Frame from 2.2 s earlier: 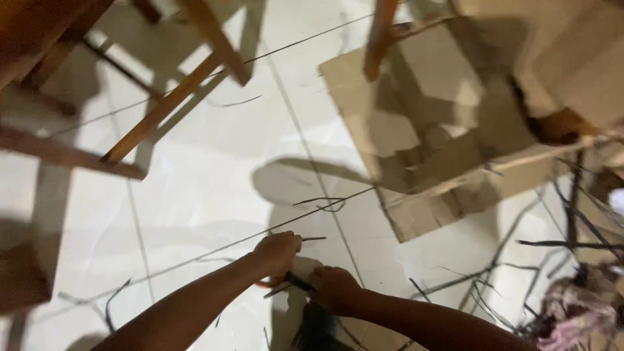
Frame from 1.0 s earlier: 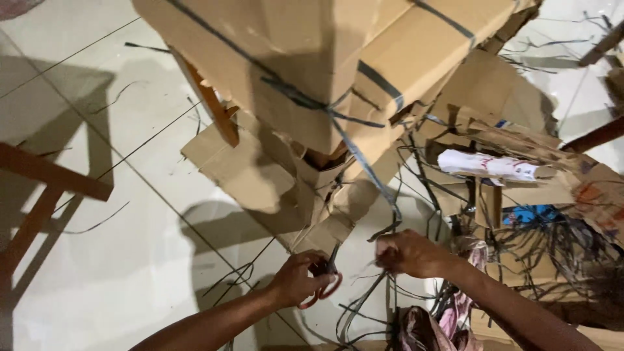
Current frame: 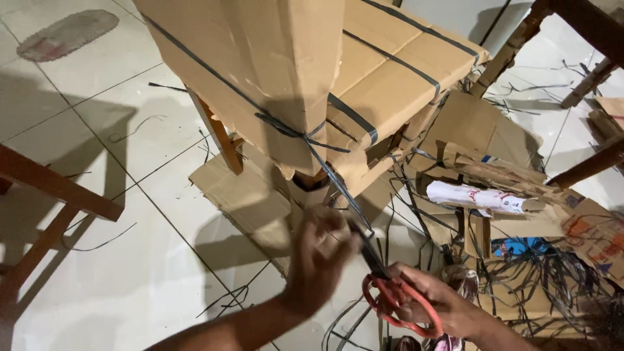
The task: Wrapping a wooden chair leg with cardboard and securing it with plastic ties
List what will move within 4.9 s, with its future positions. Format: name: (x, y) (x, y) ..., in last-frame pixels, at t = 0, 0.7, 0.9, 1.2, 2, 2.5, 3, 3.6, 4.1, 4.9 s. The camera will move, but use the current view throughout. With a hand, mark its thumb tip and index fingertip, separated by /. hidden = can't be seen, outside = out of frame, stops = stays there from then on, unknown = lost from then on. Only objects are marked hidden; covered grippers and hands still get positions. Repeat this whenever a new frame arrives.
red-handled scissors: (389, 287) (388, 250) (357, 227) (336, 212) (332, 206) (353, 251) (359, 338) outside outside (367, 309)
short black plastic strap: (340, 185) (293, 164) (284, 164) (277, 170) (241, 198) (272, 231) (323, 311) (366, 319) (358, 296) (366, 285)
left hand: (360, 239)/(348, 226) (296, 171)/(303, 176) (295, 169)/(296, 171) (296, 167)/(299, 171) (291, 174)/(298, 178) (307, 220)/(309, 227) (335, 294)/(331, 297) (340, 333)/(351, 330) (344, 307)/(349, 303) (361, 297)/(365, 287)
right hand: (410, 304)/(387, 296) (394, 227)/(376, 247) (371, 247)/(364, 228) (351, 231)/(342, 206) (339, 220)/(334, 202) (357, 258)/(359, 249) outside/(360, 333) (390, 311)/(393, 314) (369, 318)/(367, 312) (374, 253)/(374, 256)

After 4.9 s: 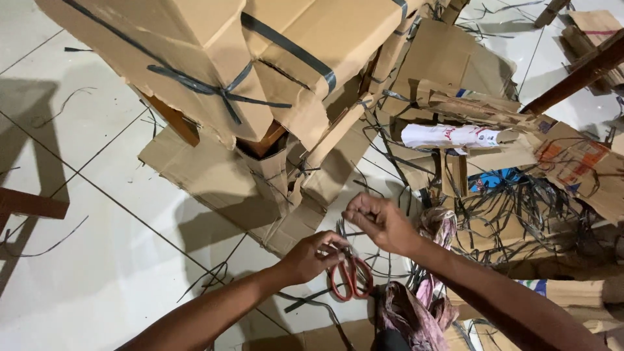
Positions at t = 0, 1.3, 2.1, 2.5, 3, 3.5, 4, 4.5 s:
red-handled scissors: (348, 270) (398, 236) stops
thin black plastic tie: hidden (345, 256) (329, 228) (323, 246) (313, 245) (324, 267) (322, 240) (308, 181)
long black plastic strap: hidden hidden hidden hidden (321, 307) (324, 323) (321, 319) (262, 290)
left hand: (342, 258)/(345, 248) (304, 279)/(306, 276) (332, 242)/(328, 231) (306, 233)/(304, 238) (312, 247)/(308, 257) (320, 275)/(317, 281) (302, 261)/(301, 263) (295, 188)/(274, 167)
right hand: (349, 215)/(350, 218) (369, 260)/(372, 258) (337, 232)/(340, 237) (342, 255)/(344, 261) (352, 297)/(346, 301) (352, 242)/(350, 243) (337, 223)/(341, 226) (325, 193)/(324, 192)

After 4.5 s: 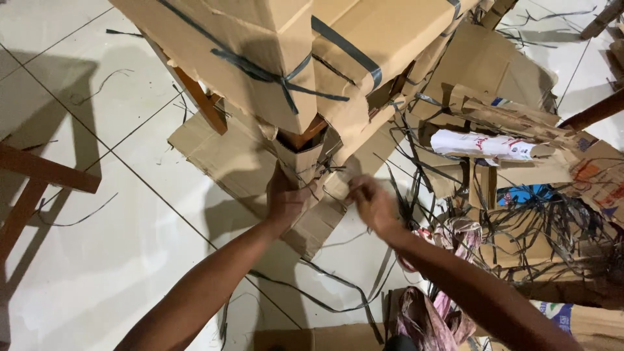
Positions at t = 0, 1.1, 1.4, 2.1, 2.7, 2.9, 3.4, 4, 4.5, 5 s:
thin black plastic tie: (333, 177) (305, 211) (304, 215) (306, 210) (303, 211) (298, 212) (297, 204) (309, 217) stops
left hand: (320, 183)/(300, 160) (313, 203)/(313, 202) (308, 209)/(316, 208) (303, 205)/(312, 201) (302, 200)/(304, 193) (295, 200)/(294, 195) (275, 192)/(274, 205) (313, 226)/(312, 231) (311, 229)/(311, 237) (313, 231)/(309, 241)
right hand: (349, 191)/(348, 190) (301, 208)/(306, 200) (297, 211)/(300, 203) (311, 190)/(310, 186) (308, 200)/(307, 203) (309, 206)/(310, 209) (313, 206)/(313, 202) (319, 215)/(316, 216) (319, 239)/(317, 245) (323, 223)/(320, 221)

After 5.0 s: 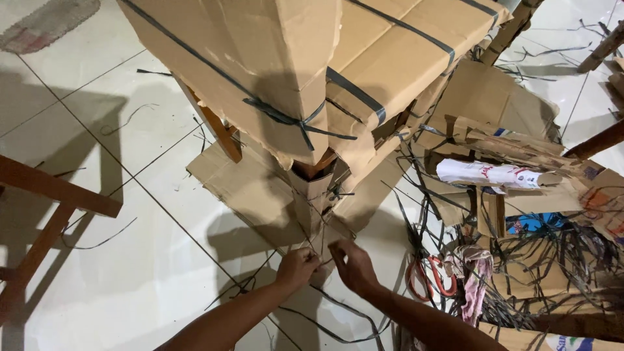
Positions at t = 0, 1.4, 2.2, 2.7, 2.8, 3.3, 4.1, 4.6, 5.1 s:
thin black plastic tie: (318, 248) (314, 237) (314, 233) (311, 238) (312, 237) (309, 243) (314, 235) (307, 239) (315, 234)
left hand: (321, 259)/(318, 268) (309, 244)/(308, 248) (308, 234)/(304, 245) (306, 246)/(305, 248) (304, 248)/(303, 245) (305, 250)/(303, 252) (288, 219)/(286, 219) (290, 216)/(292, 217) (295, 221)/(291, 216)
right hand: (332, 251)/(329, 249) (327, 245)/(312, 238) (317, 240)/(316, 246) (317, 243)/(318, 252) (318, 244)/(317, 251) (314, 245)/(317, 252) (341, 247)/(339, 250) (311, 241)/(309, 244) (329, 229)/(327, 236)

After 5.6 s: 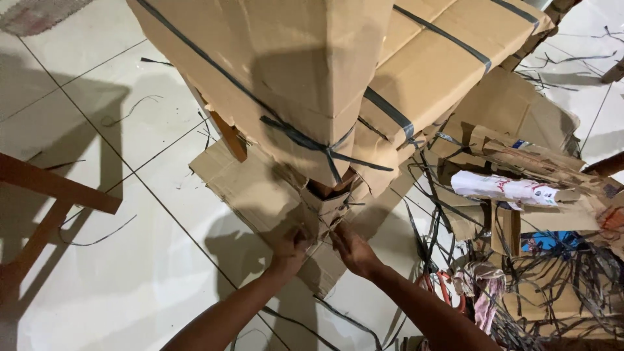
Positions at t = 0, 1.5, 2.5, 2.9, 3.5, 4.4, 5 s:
left hand: (301, 223)/(308, 238) (310, 235)/(312, 244) (304, 237)/(311, 242) (307, 239)/(308, 243) (317, 234)/(307, 240) (316, 236)/(310, 244) (314, 237)/(307, 254)
right hand: (328, 237)/(330, 245) (326, 243)/(325, 243) (319, 251)/(314, 246) (317, 244)/(316, 246) (315, 247)/(314, 247) (318, 244)/(319, 246) (321, 244)/(323, 243)

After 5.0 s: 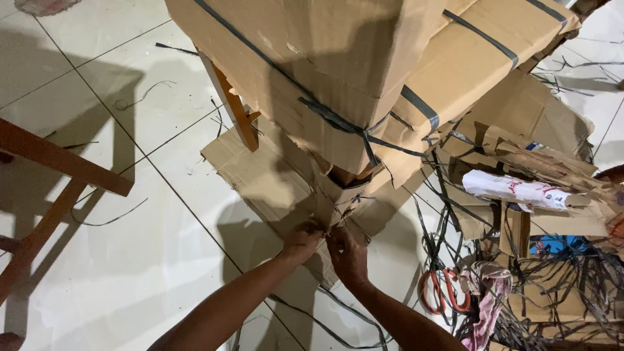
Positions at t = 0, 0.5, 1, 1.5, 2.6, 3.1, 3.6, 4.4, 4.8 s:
left hand: (323, 230)/(315, 248) (320, 233)/(316, 241) (325, 223)/(313, 228) (326, 232)/(321, 234) (315, 224)/(310, 212) (312, 224)/(312, 224) (314, 226)/(310, 220) (320, 219)/(318, 202) (321, 220)/(314, 192)
right hand: (331, 238)/(332, 237) (328, 240)/(327, 238) (327, 241)/(323, 236) (327, 241)/(325, 238) (344, 249)/(343, 244) (348, 256)/(348, 256) (351, 261)/(351, 260) (324, 208)/(346, 178) (317, 193)/(334, 183)

